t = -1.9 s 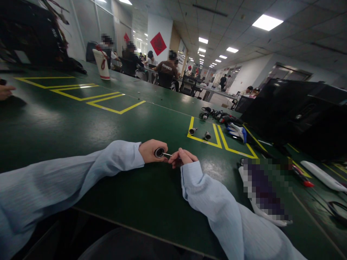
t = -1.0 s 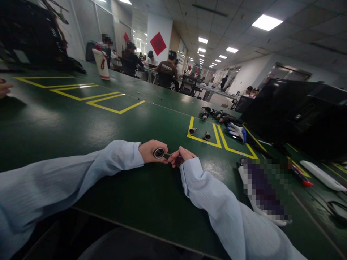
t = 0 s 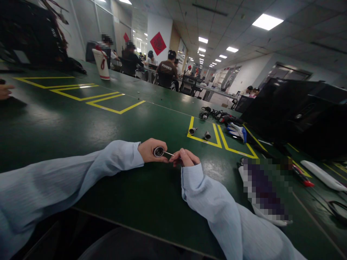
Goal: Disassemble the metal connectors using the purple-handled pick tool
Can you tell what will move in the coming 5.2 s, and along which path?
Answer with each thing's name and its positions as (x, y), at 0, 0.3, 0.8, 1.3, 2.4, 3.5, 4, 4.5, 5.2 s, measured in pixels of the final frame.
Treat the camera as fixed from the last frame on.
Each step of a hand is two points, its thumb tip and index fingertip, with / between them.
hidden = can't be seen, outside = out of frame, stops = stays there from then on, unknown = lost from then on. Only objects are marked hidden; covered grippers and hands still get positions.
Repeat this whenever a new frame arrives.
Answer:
purple-handled pick tool: (177, 157) (178, 156) (180, 153) (182, 151) (199, 141) (164, 192) (165, 191) (171, 177) (177, 167)
cylindrical metal connector: (158, 152) (159, 150) (157, 141) (161, 131) (183, 126) (183, 128) stops
left hand: (169, 162)/(163, 156) (168, 163)/(163, 154) (165, 144)/(162, 144) (166, 133)/(164, 133) (186, 129)/(184, 125) (174, 189)/(181, 184) (173, 213)/(189, 193) (172, 194)/(181, 184) (182, 132)/(186, 126)
right hand: (181, 149)/(174, 159) (182, 149)/(174, 159) (184, 148)/(178, 156) (183, 146)/(178, 152) (196, 138)/(196, 140) (152, 199)/(151, 187) (154, 199)/(152, 188) (163, 180)/(159, 169) (172, 169)/(169, 163)

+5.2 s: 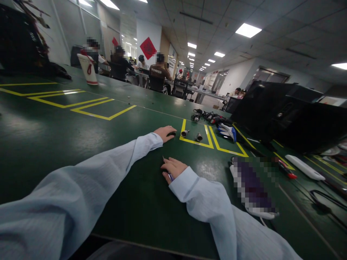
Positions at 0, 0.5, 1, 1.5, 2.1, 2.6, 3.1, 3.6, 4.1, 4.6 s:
purple-handled pick tool: (169, 172) (169, 180) (167, 185) (168, 185) (180, 162) (187, 160) (189, 161) (186, 162) (186, 165) (178, 168)
cylindrical metal connector: (172, 134) (165, 152) (164, 153) (167, 154) (161, 145) (163, 147) (167, 150) (165, 146) (162, 148) (163, 151)
left hand: (173, 136)/(176, 130) (166, 158)/(171, 152) (160, 161)/(170, 158) (159, 163)/(170, 165) (162, 149)/(162, 141) (164, 153)/(164, 143) (163, 157)/(171, 151) (165, 149)/(161, 140) (162, 151)/(163, 143) (166, 156)/(167, 145)
right hand: (163, 174)/(160, 168) (162, 182)/(159, 177) (161, 185)/(158, 183) (161, 186)/(158, 184) (175, 161)/(171, 162) (179, 152)/(178, 160) (181, 152)/(179, 164) (179, 152)/(178, 168) (179, 154)/(179, 171) (172, 165)/(171, 168)

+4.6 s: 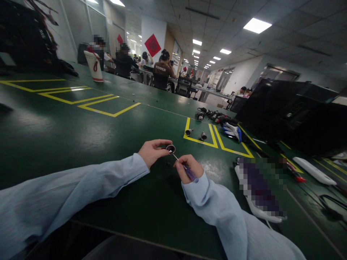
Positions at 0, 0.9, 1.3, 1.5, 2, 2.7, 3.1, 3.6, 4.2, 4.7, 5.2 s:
purple-handled pick tool: (184, 167) (180, 170) (179, 170) (183, 170) (190, 163) (189, 164) (192, 159) (184, 165) (179, 169) stops
right hand: (178, 163)/(177, 166) (175, 166)/(172, 169) (173, 166)/(171, 169) (176, 165)/(174, 169) (183, 153)/(184, 164) (181, 154)/(182, 166) (188, 151)/(188, 159) (178, 160)/(176, 163) (173, 163)/(170, 165) stops

